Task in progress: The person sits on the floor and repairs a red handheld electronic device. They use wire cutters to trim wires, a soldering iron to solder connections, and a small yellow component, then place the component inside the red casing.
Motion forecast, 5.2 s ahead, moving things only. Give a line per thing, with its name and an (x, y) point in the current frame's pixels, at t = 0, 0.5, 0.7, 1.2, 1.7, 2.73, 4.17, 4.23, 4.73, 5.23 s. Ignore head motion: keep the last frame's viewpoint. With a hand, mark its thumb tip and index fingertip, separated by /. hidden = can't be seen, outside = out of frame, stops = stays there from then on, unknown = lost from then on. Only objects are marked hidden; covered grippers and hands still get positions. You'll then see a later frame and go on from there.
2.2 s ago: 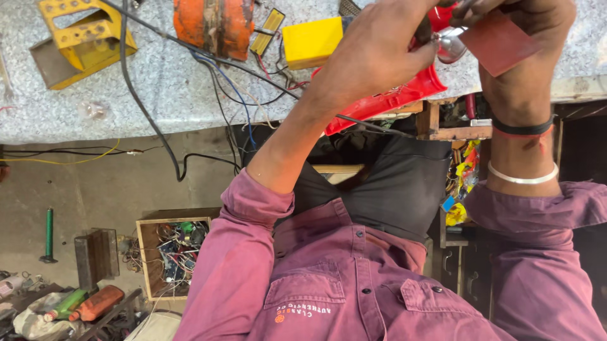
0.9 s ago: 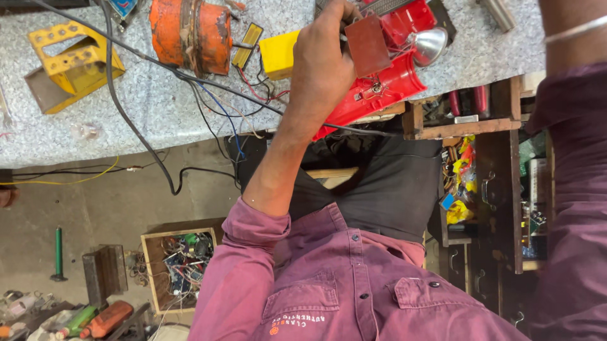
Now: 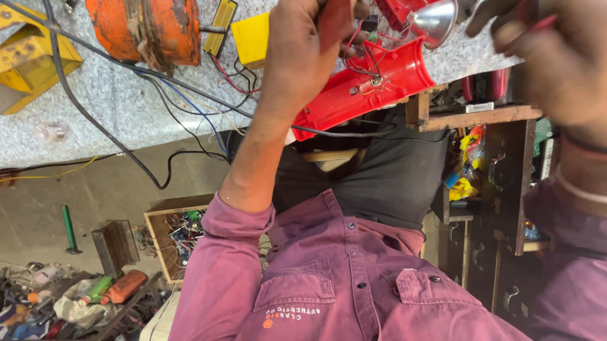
square LED board with brown back: (335, 24) (341, 26) (378, 44) (380, 63) (384, 49) (389, 46) hidden hidden hidden hidden
red-handled wire cutters: (533, 27) (429, 61) (494, 43) (476, 46) (452, 68) (427, 60) outside outside outside outside
left hand: (352, 10)/(356, 5) (368, 19)/(346, 2) (364, 49)/outside (359, 62)/(377, 1) (361, 40)/(359, 13) (357, 31)/(360, 3) unknown
right hand: (483, 48)/(475, 24) (431, 68)/(421, 33) (464, 69)/(472, 32) (492, 62)/(466, 38) (471, 84)/(466, 55) (442, 101)/(471, 76) outside (429, 9)/outside outside (445, 10)/outside

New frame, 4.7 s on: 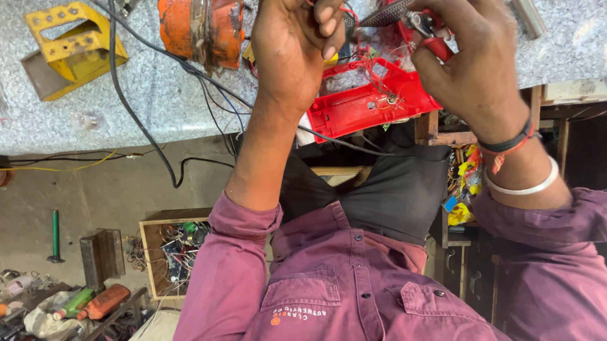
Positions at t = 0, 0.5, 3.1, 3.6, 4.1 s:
red-handled wire cutters: (432, 40) (424, 39) (413, 86) (400, 89) (399, 88)
left hand: outside/(313, 4) outside/(351, 11) (351, 46)/(353, 27) unknown
right hand: (422, 39)/(421, 16) (446, 51)/(436, 23) (446, 81)/(437, 65) (426, 80)/(411, 57) (422, 78)/(414, 61)

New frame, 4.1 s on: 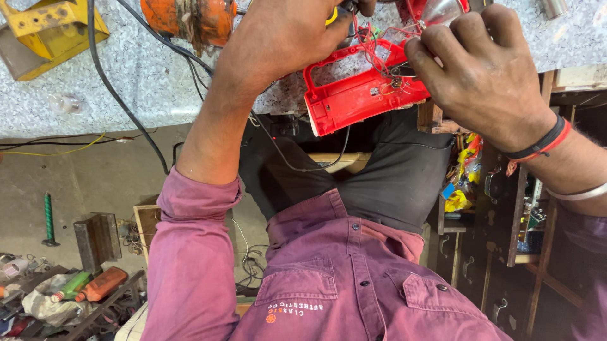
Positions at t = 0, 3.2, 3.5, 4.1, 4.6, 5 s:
silver cone reflector: (441, 9) (441, 9) (441, 9) (441, 9) (453, 22) (458, 72)
left hand: (344, 20)/(353, 4) (362, 178)/(361, 171) (323, 164)/(306, 136) (332, 128)/(288, 78) (334, 131)/(277, 66) (335, 136)/(289, 50)

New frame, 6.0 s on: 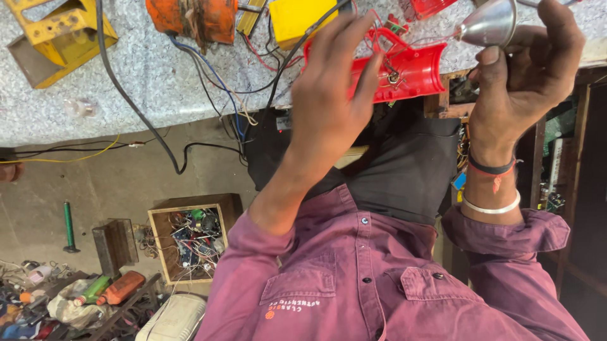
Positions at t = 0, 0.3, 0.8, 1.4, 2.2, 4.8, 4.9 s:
silver cone reflector: (488, 24) (480, 29) (470, 38) (464, 42) (470, 43) stops
small green circuit board: (395, 27) hidden hidden hidden (473, 22) (436, 52) (434, 49)
left hand: (376, 59)/(363, 24) (381, 10)/(385, 0) (399, 8)/outside (386, 39)/(377, 14) (336, 60)/(311, 31) (420, 62)/(422, 44) (418, 60)/(417, 42)
right hand: (486, 52)/(540, 16) (481, 57)/(531, 16) (458, 36)/(488, 2) (437, 24)/(442, 7) (487, 26)/(497, 16) outside outside

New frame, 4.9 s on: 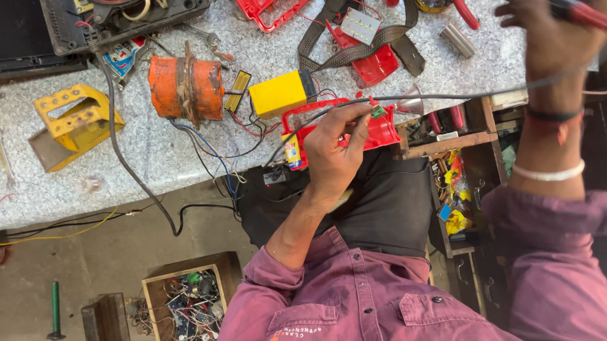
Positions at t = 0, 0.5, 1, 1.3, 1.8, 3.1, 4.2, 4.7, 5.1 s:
red-handled soldering iron with cord: (577, 11) (536, 73) (485, 100) (453, 130) (434, 130) (432, 129) hidden hidden hidden
small green circuit board: (378, 112) (374, 109) (356, 94) (353, 92) (356, 93) (358, 96) (347, 104) (346, 102) (343, 100)
left hand: (371, 119)/(367, 107) (366, 116)/(361, 104) (346, 103)/(341, 94) (345, 104)/(335, 90) (347, 105)/(338, 93) (351, 107)/(346, 96) (340, 108)/(337, 100) (339, 112)/(335, 105) (333, 115)/(323, 107)
right hand: (529, 2)/outside (562, 95)/(557, 79) (520, 135)/(519, 112) (474, 153)/(487, 148) (445, 154)/(451, 149) (450, 151)/(456, 153) unknown

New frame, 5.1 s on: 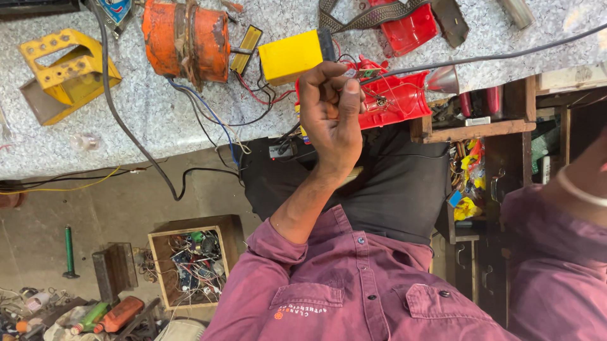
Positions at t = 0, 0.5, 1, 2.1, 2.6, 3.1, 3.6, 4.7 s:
red plastic torch casing half with handle: (372, 100) (372, 100) (371, 104) (362, 113) stops
silver cone reflector: (443, 80) (443, 80) (443, 80) (443, 80) (443, 80) (443, 80) (458, 101) (456, 116)
small green circuit board: (368, 68) (371, 67) (438, 98) (411, 109) (411, 109) (411, 109) (411, 109) hidden
left hand: (353, 85)/(343, 75) (357, 85)/(350, 77) (332, 104)/(330, 74) (363, 181)/(378, 175) (352, 171)/(353, 156) (343, 172)/(348, 151) (380, 168)/(383, 155) (417, 128)/(424, 103)

